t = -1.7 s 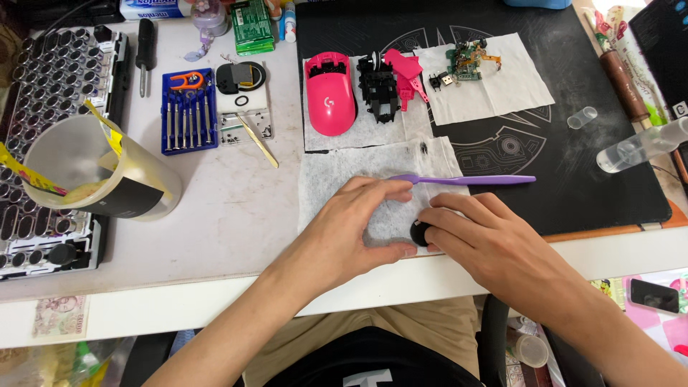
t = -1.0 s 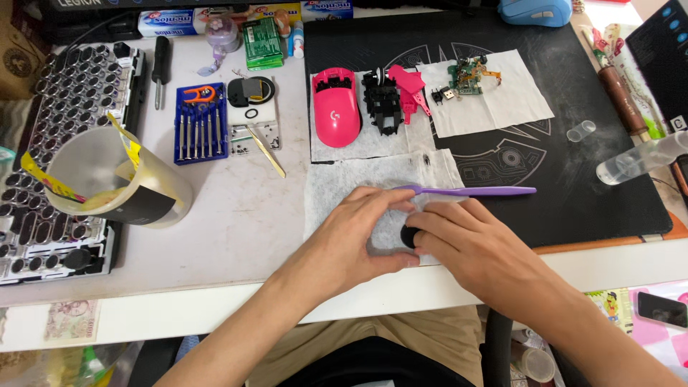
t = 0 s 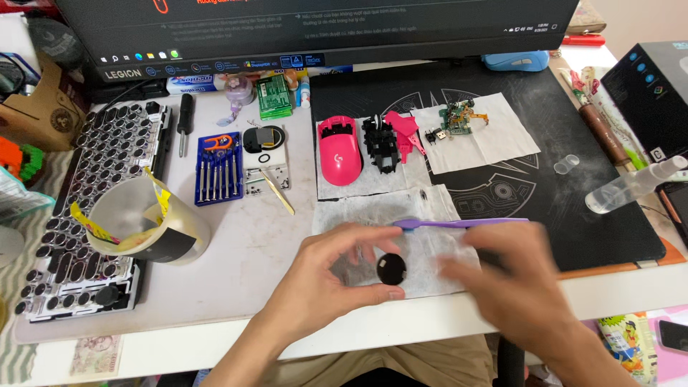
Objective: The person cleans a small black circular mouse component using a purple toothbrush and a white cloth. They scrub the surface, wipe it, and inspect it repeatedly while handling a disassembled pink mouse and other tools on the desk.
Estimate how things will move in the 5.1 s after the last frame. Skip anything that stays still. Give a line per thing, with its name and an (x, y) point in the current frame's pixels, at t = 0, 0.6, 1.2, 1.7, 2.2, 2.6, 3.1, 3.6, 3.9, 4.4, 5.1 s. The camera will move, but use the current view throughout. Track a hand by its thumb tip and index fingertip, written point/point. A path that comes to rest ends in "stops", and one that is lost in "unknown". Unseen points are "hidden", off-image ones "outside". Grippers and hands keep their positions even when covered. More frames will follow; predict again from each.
black round mouse cover: (391, 269) (374, 263) (359, 260) (362, 263) (363, 259) (360, 256) (360, 254) (356, 246) stops
purple toothbrush: (460, 224) (460, 224) (460, 224) (460, 224) (460, 224) (460, 224) (460, 224) (437, 216) (431, 231) (430, 236) (404, 239)
clear spray bottle: (634, 186) (648, 183) (468, 324) (449, 302) (410, 286) (547, 214) (556, 202) stops
left hand: (403, 296)/(405, 238) (388, 279)/(373, 220) (378, 282)/(356, 223) (380, 281)/(360, 222) (381, 278)/(362, 223) (376, 276)/(359, 225) (373, 277)/(355, 224) (372, 271)/(350, 205) (371, 266)/(347, 205) stops
right hand: (447, 270)/(453, 258) (612, 184)/outside (468, 265)/(450, 255) (420, 337)/(410, 262) (396, 293)/(384, 257) (528, 209)/(534, 180) (522, 203)/(544, 190) (438, 223)/(436, 217) (402, 242)/(395, 230) (395, 244)/(393, 238) (397, 241)/(394, 239)

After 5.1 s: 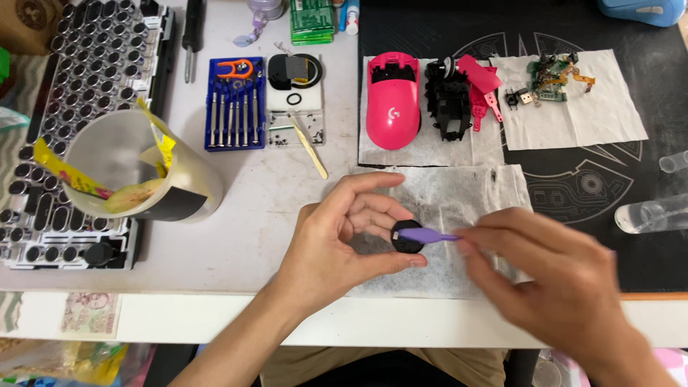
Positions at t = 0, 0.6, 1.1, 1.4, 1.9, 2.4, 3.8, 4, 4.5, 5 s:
black round mouse cover: (407, 236) (408, 237) (408, 237) (410, 237) (416, 245) (413, 245) (410, 248) (414, 249) (414, 247) (407, 253)
purple toothbrush: (473, 239) (494, 252) (478, 234) (481, 205) (508, 215) stops
left hand: (422, 270)/(400, 183) (420, 275)/(402, 185) (421, 272)/(405, 188) (424, 271)/(409, 187) (423, 276)/(412, 198) (422, 278)/(409, 200) (420, 277)/(415, 206) stops
right hand: (464, 240)/(460, 237) (453, 249)/(450, 246) (483, 241)/(483, 239) (486, 214)/(481, 196) (449, 260)/(430, 249) (449, 264)/(427, 251) (427, 247)/(424, 239) (440, 249)/(431, 261) (432, 248)/(429, 238) (419, 250)/(407, 246)

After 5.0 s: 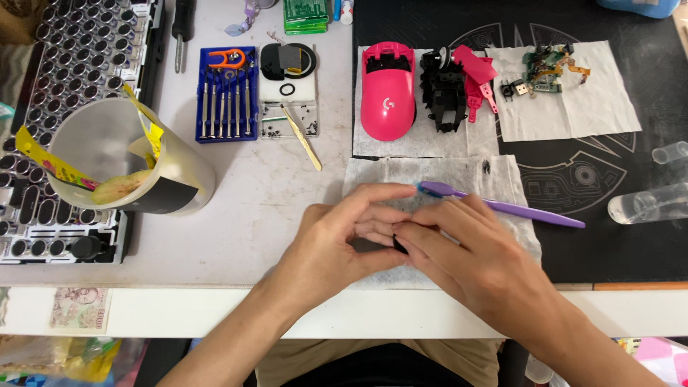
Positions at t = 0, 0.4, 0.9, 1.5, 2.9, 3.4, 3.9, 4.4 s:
black round mouse cover: (402, 244) (411, 248) (412, 237) hidden hidden (423, 245) stops
tiny metal magnets: hidden hidden (462, 226) hidden (453, 259) (450, 271) (463, 280) (465, 282)
left hand: (413, 264)/(413, 194) (417, 272)/(418, 189) (422, 263)/(422, 221) (454, 252)/(465, 243) (449, 274)/(448, 265) (448, 276)/(455, 276) (460, 291)/(471, 278) (463, 292)/(473, 283)
right hand: (414, 241)/(401, 237) (427, 233)/(398, 220) (477, 225)/(465, 224) (480, 243)/(466, 237) (469, 267)/(461, 263) (465, 278)/(455, 263) (467, 279)/(461, 265) (473, 281)/(463, 269)

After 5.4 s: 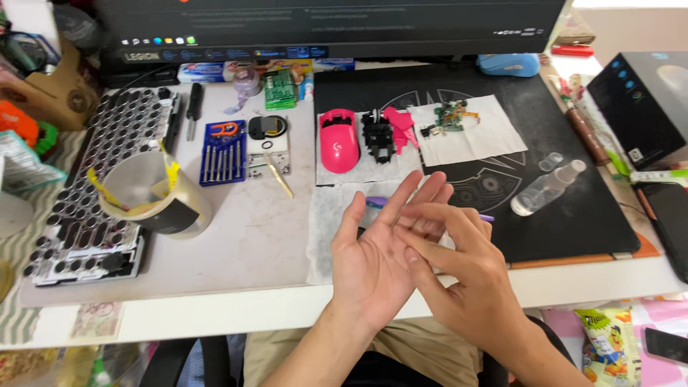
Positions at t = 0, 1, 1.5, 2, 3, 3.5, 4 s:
purple toothbrush: (430, 211) (430, 211) (430, 211) (430, 211) (442, 211) (445, 198) (406, 269)
clear spray bottle: (546, 188) (510, 213) (409, 264) (426, 274) (557, 181) stops
tiny metal magnets: hidden (382, 245) (380, 249) (381, 249) (354, 241) (338, 241) (339, 247)
left hand: (362, 192)/(422, 176) (367, 192)/(408, 180) (361, 194)/(407, 183) (364, 196)/(408, 186) (322, 185)/(366, 160) (306, 193)/(345, 170) (299, 201)/(340, 177)
right hand: (415, 249)/(394, 234) (492, 221)/(514, 169) (396, 281)/(388, 243) (404, 281)/(401, 241) (438, 206)/(435, 195) (432, 202)/(431, 196) (394, 273)/(391, 272)

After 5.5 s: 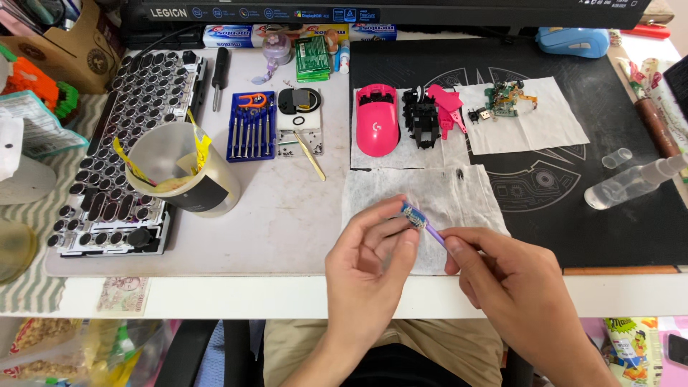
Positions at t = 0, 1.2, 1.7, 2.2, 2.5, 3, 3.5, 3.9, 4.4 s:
purple toothbrush: (457, 252) (464, 240) (529, 210) (476, 228) (472, 227) (468, 227) (466, 229) (489, 224) (523, 190)
left hand: (411, 237)/(398, 205) (406, 206)/(414, 199) (345, 201)/(342, 157) (386, 239)/(394, 209) (394, 241)/(393, 217) stops
right hand: (454, 246)/(437, 249) (454, 237)/(450, 229) (505, 197)/(504, 193) (449, 229)/(441, 222) (441, 226)/(433, 216) (427, 227)/(422, 223) (427, 227)/(423, 222) (443, 225)/(441, 223) (497, 180)/(501, 182)

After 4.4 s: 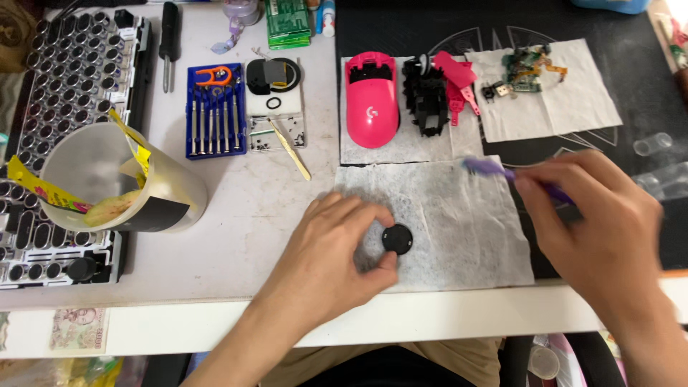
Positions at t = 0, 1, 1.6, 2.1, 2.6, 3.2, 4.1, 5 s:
black round mouse cover: (397, 239) (400, 243) (404, 253) (425, 179) (406, 145) (403, 170) (400, 166) (400, 173)
purple toothbrush: (543, 187) (586, 208) stops
left hand: (388, 258)/(386, 231) (404, 275)/(398, 222) (402, 275)/(397, 221) (397, 254)/(393, 205) (414, 170)/(409, 120) (411, 190)/(410, 144) (406, 191)/(406, 131) (404, 200)/(416, 139)
right hand: (516, 180)/(520, 182) (407, 255)/(406, 237) (411, 259)/(398, 249) (434, 174)/(420, 164) (431, 151)/(411, 136) (431, 178)/(417, 159) (427, 185)/(423, 161) (412, 172)/(410, 164)

